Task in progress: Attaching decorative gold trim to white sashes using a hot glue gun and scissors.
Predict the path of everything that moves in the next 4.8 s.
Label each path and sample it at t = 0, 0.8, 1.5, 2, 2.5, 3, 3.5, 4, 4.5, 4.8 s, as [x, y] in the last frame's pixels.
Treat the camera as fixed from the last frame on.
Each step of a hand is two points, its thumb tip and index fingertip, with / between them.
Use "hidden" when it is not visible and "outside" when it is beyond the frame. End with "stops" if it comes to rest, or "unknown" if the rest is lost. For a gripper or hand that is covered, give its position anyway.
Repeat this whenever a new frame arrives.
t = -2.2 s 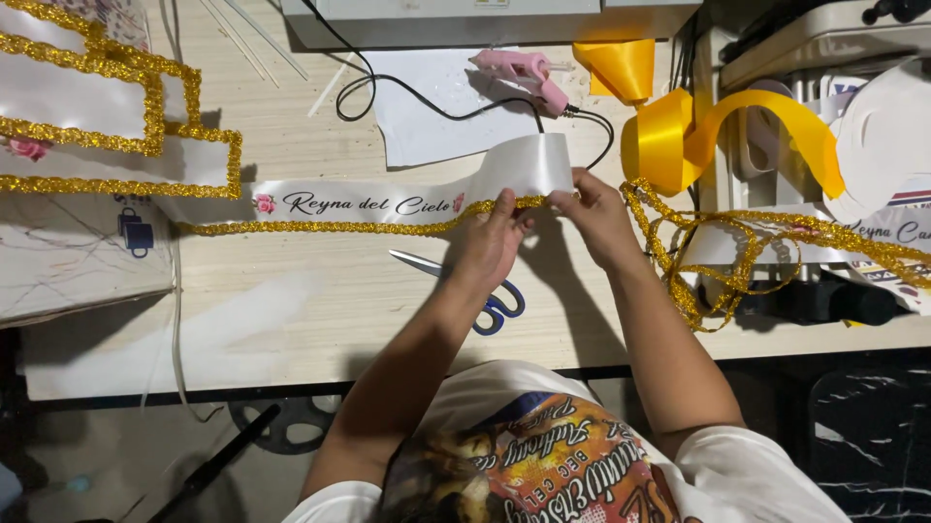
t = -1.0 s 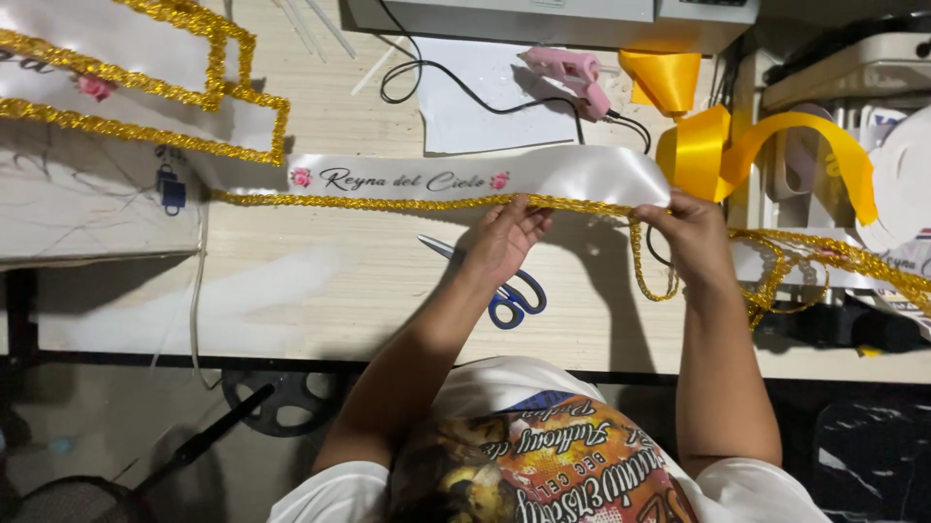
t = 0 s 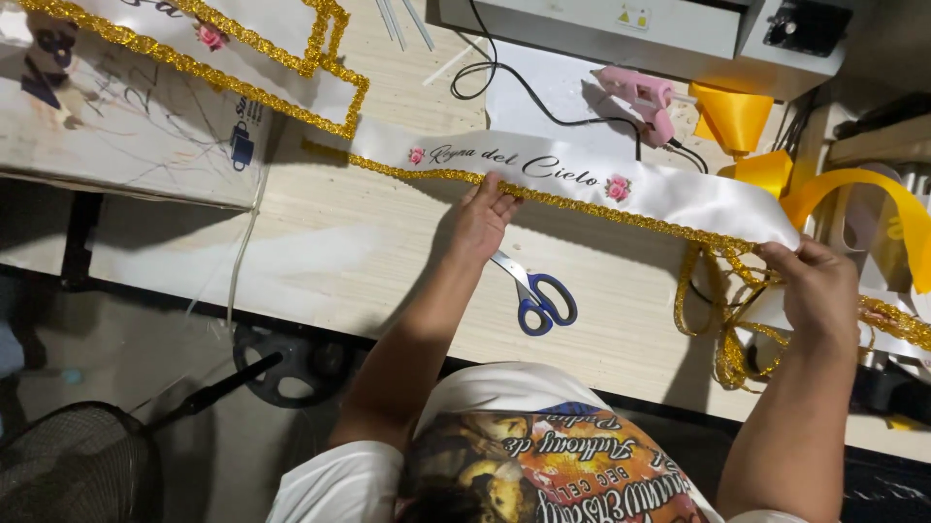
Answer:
white "Reyna del Cielo" sash: [567, 171] [590, 180] [611, 177] [615, 181] [621, 179] [628, 182] [625, 183] [622, 177] [621, 173] [614, 187]
left hand: [490, 175]/[501, 173] [391, 161]/[398, 154] [381, 166]/[391, 157] [393, 178]/[354, 179] [450, 198]/[459, 173] [458, 195]/[463, 175] [456, 180]/[458, 179] [453, 175]/[455, 165] [461, 176]/[457, 169] [460, 184]/[458, 174]
right hand: [771, 246]/[772, 237] [787, 247]/[787, 254] [822, 244]/[822, 251] [797, 242]/[796, 236] [801, 242]/[799, 242] [796, 246]/[796, 247] [814, 242]/[814, 240] [811, 241]/[810, 243] [808, 239]/[805, 243] [831, 236]/[822, 244]

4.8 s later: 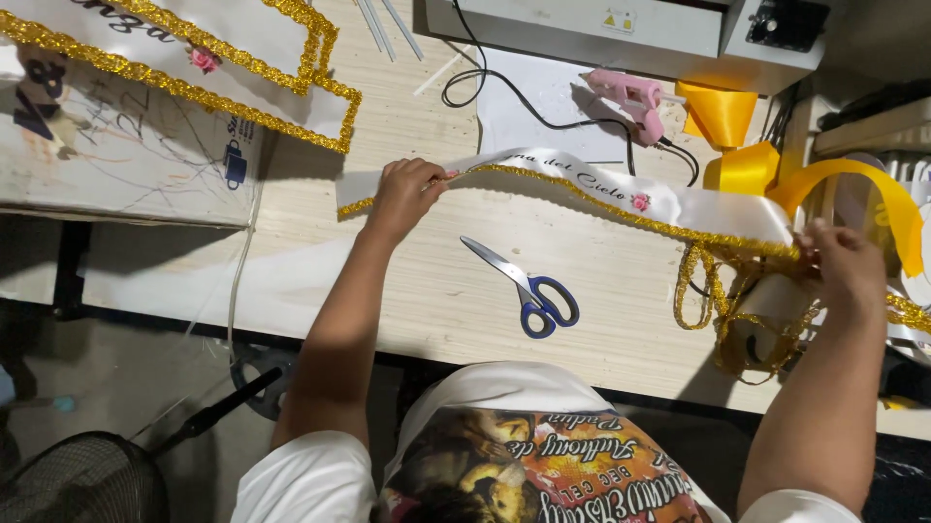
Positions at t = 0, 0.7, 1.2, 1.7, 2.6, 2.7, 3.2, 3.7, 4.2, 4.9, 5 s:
white "Reyna del Cielo" sash: [599, 185] [607, 188] [603, 180] [575, 144] [574, 136] [574, 135] [577, 137] [581, 138] [592, 168] [598, 175] [594, 168]
pink hot glue gun: [630, 93] [635, 92] [608, 81] [587, 167] [576, 165] [576, 166] [580, 165] [579, 166] [696, 91] [605, 78] [605, 78]
left hand: [446, 188]/[445, 178] [453, 201]/[463, 189] [466, 191]/[469, 181] [473, 184]/[479, 175] [483, 185]/[484, 178] [483, 184]/[484, 177] [484, 183]/[487, 176] [487, 187]/[490, 178] [475, 189]/[479, 184] stops
right hand: [810, 223]/[802, 232] [626, 122]/[652, 105] [614, 105]/[623, 79] [603, 206]/[600, 185] [589, 202]/[585, 187] [590, 202]/[586, 186] [593, 204]/[590, 189] [591, 205]/[589, 183] [678, 144]/[685, 116] [636, 141]/[657, 103] [652, 145]/[672, 125]

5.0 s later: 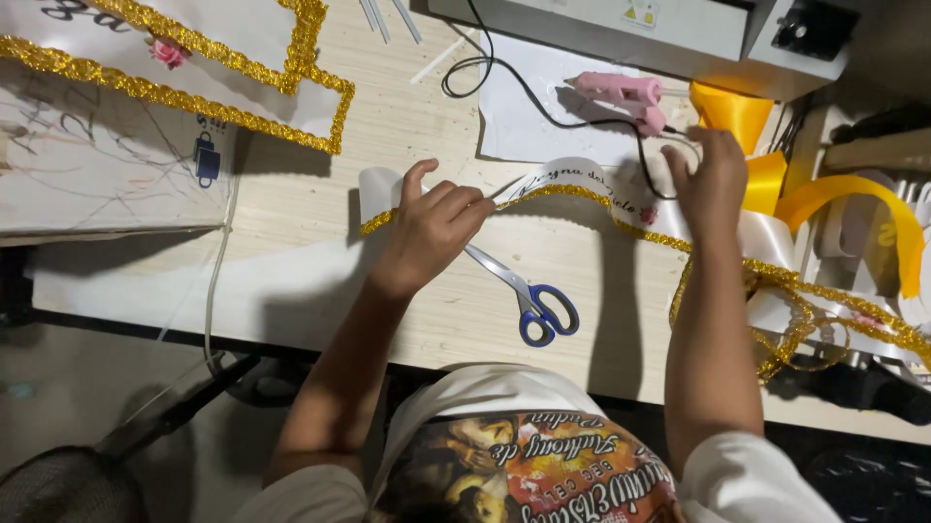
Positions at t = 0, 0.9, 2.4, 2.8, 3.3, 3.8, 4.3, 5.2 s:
white "Reyna del Cielo" sash: [611, 192] [612, 208] [615, 223] [619, 223] stops
left hand: [483, 209]/[487, 206] [503, 222]/[495, 216] [509, 225]/[504, 217] [511, 226]/[504, 221] [514, 230]/[508, 223] [517, 229]/[511, 224] [517, 227]/[511, 223] [509, 218]/[503, 213]
right hand: [664, 156]/[687, 137] [518, 218]/[524, 214] [517, 224]/[523, 220] [519, 215]/[529, 216] stops

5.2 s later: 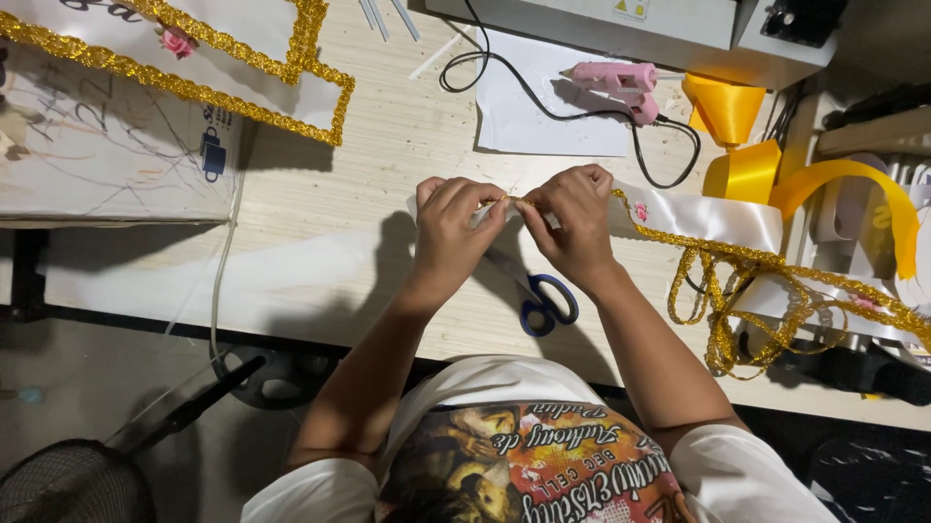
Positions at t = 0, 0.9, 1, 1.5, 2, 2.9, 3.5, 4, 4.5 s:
white "Reyna del Cielo" sash: [618, 208] [565, 197] [575, 183] [524, 185] [509, 184] [516, 177] [520, 175] [539, 185] [536, 189]
blue-handled scissors: [524, 282] [524, 282] [524, 282] [524, 282] [524, 282] [499, 270] [724, 271] [726, 230] [621, 307]
left hand: [506, 203]/[500, 198] [480, 205]/[481, 194] [444, 190]/[450, 180] [335, 189]/[332, 186] [562, 257]/[573, 259] [607, 213]/[601, 208] [620, 235]/[613, 231] [642, 245]/[646, 235] [651, 212]/[647, 207]
right hand: [519, 203]/[530, 205] [568, 189]/[567, 184] [602, 187]/[601, 195] [651, 236]/[662, 221] [616, 219]/[621, 202] [533, 315]/[531, 310] [663, 291]/[683, 284] [659, 241]/[672, 239] [621, 385]/[590, 331]

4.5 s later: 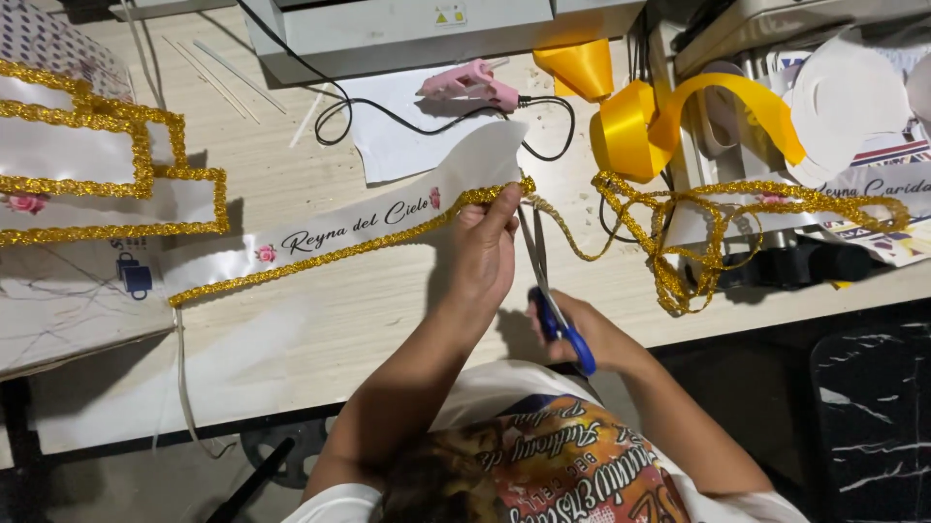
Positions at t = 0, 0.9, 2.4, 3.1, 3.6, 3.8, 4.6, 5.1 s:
white "Reyna del Cielo" sash: [400, 212] [394, 215] [403, 214] [420, 218] [503, 246] [460, 265] [508, 197] [477, 203]
blue-handled scissors: [543, 283] [532, 248] [536, 249] [625, 224] [606, 240] stops
curled yellow satin ribbon: [669, 116] [669, 116] [669, 116] [669, 116] [669, 116] [669, 116] [669, 116] [676, 88]
left hand: [512, 193]/[512, 187] [512, 202]/[517, 194] [520, 208]/[526, 198] [567, 252]/[565, 249] [649, 327]/[648, 329] [613, 345]/[578, 349] [289, 228]/[288, 241] [290, 221]/[282, 206]
right hand: [553, 360]/[529, 315] [553, 331]/[522, 293] [559, 320]/[523, 296] [619, 268]/[651, 234] [559, 207]/[540, 207] [503, 240]/[467, 289] [631, 157]/[638, 150] [615, 159]/[604, 147]

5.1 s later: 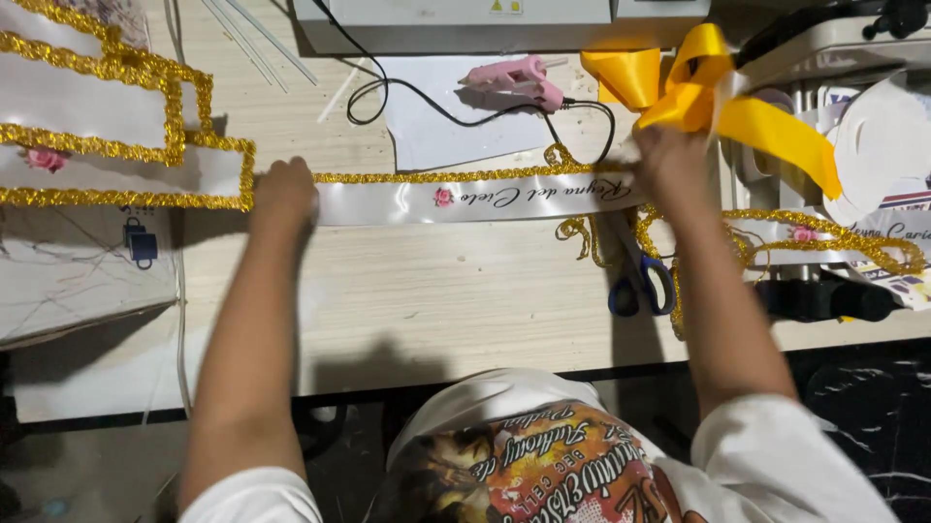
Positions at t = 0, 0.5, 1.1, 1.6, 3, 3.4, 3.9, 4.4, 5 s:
white "Reyna del Cielo" sash: [492, 195] [501, 190] [530, 183] stops
blue-handled scissors: [633, 256] [633, 256] [633, 256] [633, 256] [633, 256] [675, 242] [812, 304] [573, 310] [574, 290]
long strand of gold trim: [676, 261] [685, 255] [685, 251] [671, 241] [699, 217] [715, 212] [709, 229] [704, 228] [693, 226]
curled yellow satin ribbon: [713, 105] [731, 94] stops
left hand: [305, 190]/[297, 174] [491, 239]/[495, 220] [456, 233]/[461, 227] [361, 227]/[362, 223] [361, 226]/[362, 224] [337, 223]/[339, 218] [386, 206]/[387, 203] [564, 231]/[563, 226] [550, 245]/[555, 236]
right hand: [644, 167]/[634, 154] [569, 269]/[555, 259] [476, 235]/[479, 239] [610, 255]/[612, 262] [705, 253]/[712, 228] [665, 283]/[695, 258] [858, 351]/[869, 305] [609, 335]/[605, 306] [560, 254]/[555, 224]

